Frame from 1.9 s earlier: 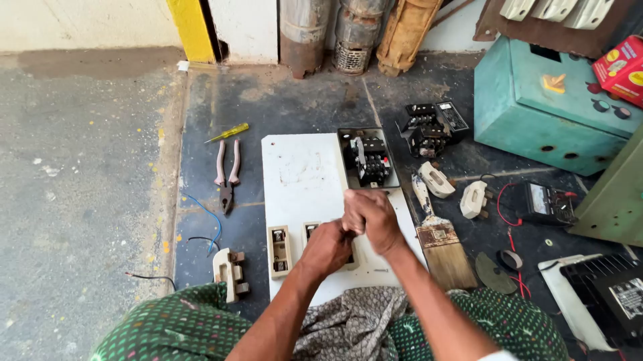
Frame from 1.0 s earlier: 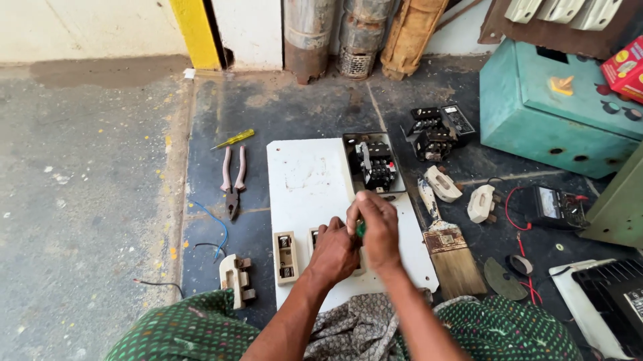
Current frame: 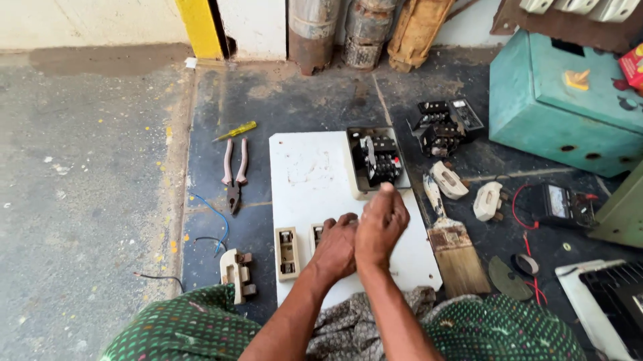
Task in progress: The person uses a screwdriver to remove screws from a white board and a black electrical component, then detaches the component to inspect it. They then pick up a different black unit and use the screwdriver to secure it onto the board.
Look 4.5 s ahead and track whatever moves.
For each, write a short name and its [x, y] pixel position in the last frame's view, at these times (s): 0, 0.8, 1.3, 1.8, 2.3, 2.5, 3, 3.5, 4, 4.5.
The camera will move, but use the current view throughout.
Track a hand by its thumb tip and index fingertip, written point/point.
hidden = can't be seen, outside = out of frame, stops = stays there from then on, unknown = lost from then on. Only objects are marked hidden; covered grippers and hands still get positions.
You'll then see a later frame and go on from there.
left hand: [368, 246]/[361, 246] [372, 233]/[363, 243] [366, 236]/[363, 249] [366, 247]/[368, 244] [362, 239]/[366, 240] [368, 235]/[360, 244] [354, 236]/[356, 245] [361, 232]/[360, 244] [357, 236]/[363, 239] [358, 243]/[361, 247]
right hand: [382, 191]/[369, 214] [368, 189]/[363, 216] [375, 189]/[362, 211] [390, 182]/[375, 211] [388, 185]/[373, 212] [368, 185]/[367, 216] [368, 187]/[363, 215] [378, 179]/[371, 209] [380, 183]/[372, 214] [382, 184]/[377, 214]

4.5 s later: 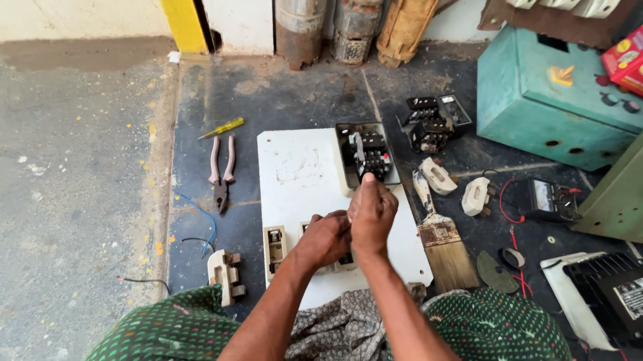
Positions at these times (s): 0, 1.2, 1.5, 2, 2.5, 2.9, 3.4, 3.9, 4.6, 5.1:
green-handled screwdriver: hidden hidden [361, 218] [363, 219] [357, 225] [360, 223] [349, 225] [351, 212] stops
right hand: [369, 177]/[364, 207] [358, 177]/[354, 208] [358, 184]/[364, 213] [361, 186]/[365, 218] [353, 192]/[354, 217] [365, 191]/[357, 221] [349, 200]/[350, 204] [352, 213]/[345, 193] stops

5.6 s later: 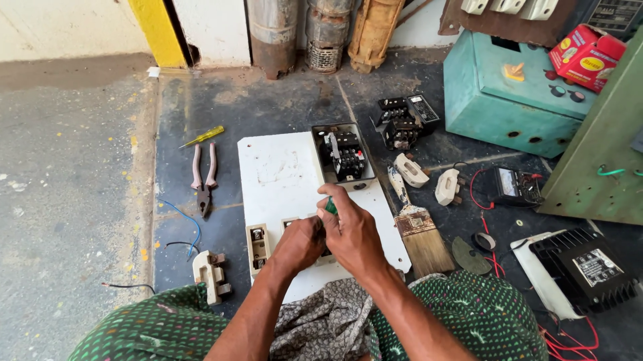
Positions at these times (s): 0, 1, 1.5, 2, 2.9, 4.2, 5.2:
green-handled screwdriver: [330, 210] [330, 212] [330, 213] [328, 223] hidden hidden hidden
right hand: [318, 211]/[320, 191] [306, 183]/[326, 206] [317, 188]/[328, 211] [319, 179]/[323, 207] [320, 185]/[334, 212] [317, 183]/[330, 210] [318, 179]/[321, 208]

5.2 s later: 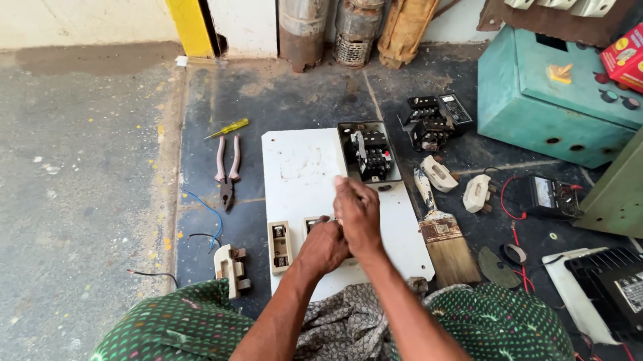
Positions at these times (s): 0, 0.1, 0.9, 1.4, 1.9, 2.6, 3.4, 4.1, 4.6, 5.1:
green-handled screwdriver: hidden [348, 223] [351, 222] [353, 222] [351, 222] [349, 221] [355, 220] [361, 219] [405, 204] [426, 166]
left hand: [346, 233]/[341, 249] [351, 229]/[348, 244] [351, 230]/[349, 247] [356, 237]/[350, 248] [354, 242]/[346, 251] [348, 233]/[348, 247] [355, 244]/[345, 254] [360, 228]/[364, 228] [413, 214]/[412, 214] [434, 169]/[427, 160]
right hand: [341, 182]/[343, 212] [333, 193]/[346, 217] [341, 190]/[358, 216] [336, 194]/[344, 216] [349, 182]/[351, 213] [338, 181]/[346, 210] [350, 180]/[355, 215] [359, 183]/[349, 207] [410, 190]/[403, 189] [456, 155]/[460, 142]

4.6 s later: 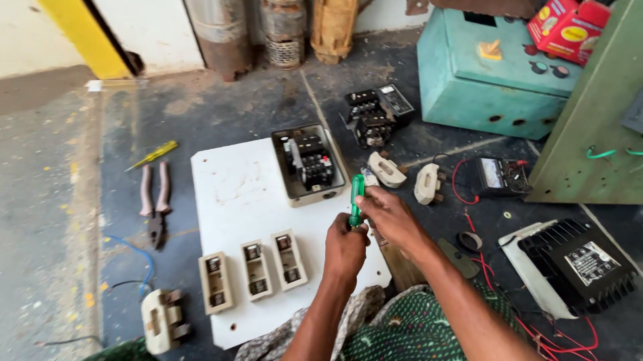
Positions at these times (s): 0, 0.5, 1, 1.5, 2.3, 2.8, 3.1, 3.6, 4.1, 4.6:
green-handled screwdriver: [356, 215] [378, 172] [391, 147] [387, 149] [381, 184] [342, 226] [341, 238] [340, 235] stops
black box unit with label: [395, 102] [395, 102] [411, 115] [419, 124] [412, 157] [378, 212] [379, 232] [374, 236] [372, 239] [364, 228]
left hand: [364, 225]/[364, 224] [385, 173]/[378, 165] [403, 146]/[395, 141] [396, 149]/[395, 147] [410, 166]/[386, 169] [377, 219]/[348, 203] [377, 241]/[344, 214] [385, 257]/[337, 238] [382, 255]/[338, 242] [357, 257]/[330, 222]
right hand: [358, 199]/[354, 198] [407, 157]/[411, 143] [411, 144]/[430, 113] [415, 147]/[434, 124] [417, 181]/[431, 168] [409, 205]/[387, 213] [397, 203]/[374, 214] [396, 214]/[376, 217] [397, 217]/[370, 219] [393, 221]/[350, 225]

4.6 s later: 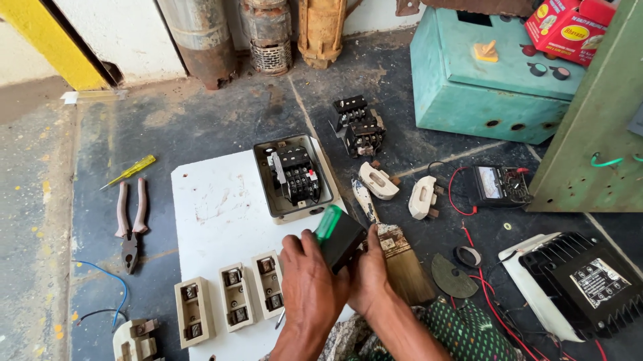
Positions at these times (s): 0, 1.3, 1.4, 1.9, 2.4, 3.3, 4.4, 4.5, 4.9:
green-handled screwdriver: [316, 246] [345, 291] [348, 292] [298, 291] [207, 248] [212, 255] [215, 261] [217, 260] [222, 264]
black box unit with label: [341, 241] [320, 245] [319, 244] [302, 248] [245, 217] [245, 219] [249, 225] [250, 226] [257, 231]
left hand: [336, 271]/[306, 234] [356, 291]/[353, 252] [358, 295]/[353, 262] [332, 282]/[266, 227] [238, 224]/[215, 209] [231, 224]/[230, 227] [236, 231]/[235, 233] [237, 231]/[240, 236] [244, 234]/[248, 239]
right hand: [375, 229]/[330, 234] [327, 270]/[330, 250] [328, 267]/[332, 245] [336, 238]/[309, 251] [319, 229]/[313, 240] [323, 265]/[323, 267] [335, 273]/[320, 274] [333, 273]/[321, 274] [316, 285]/[315, 282]

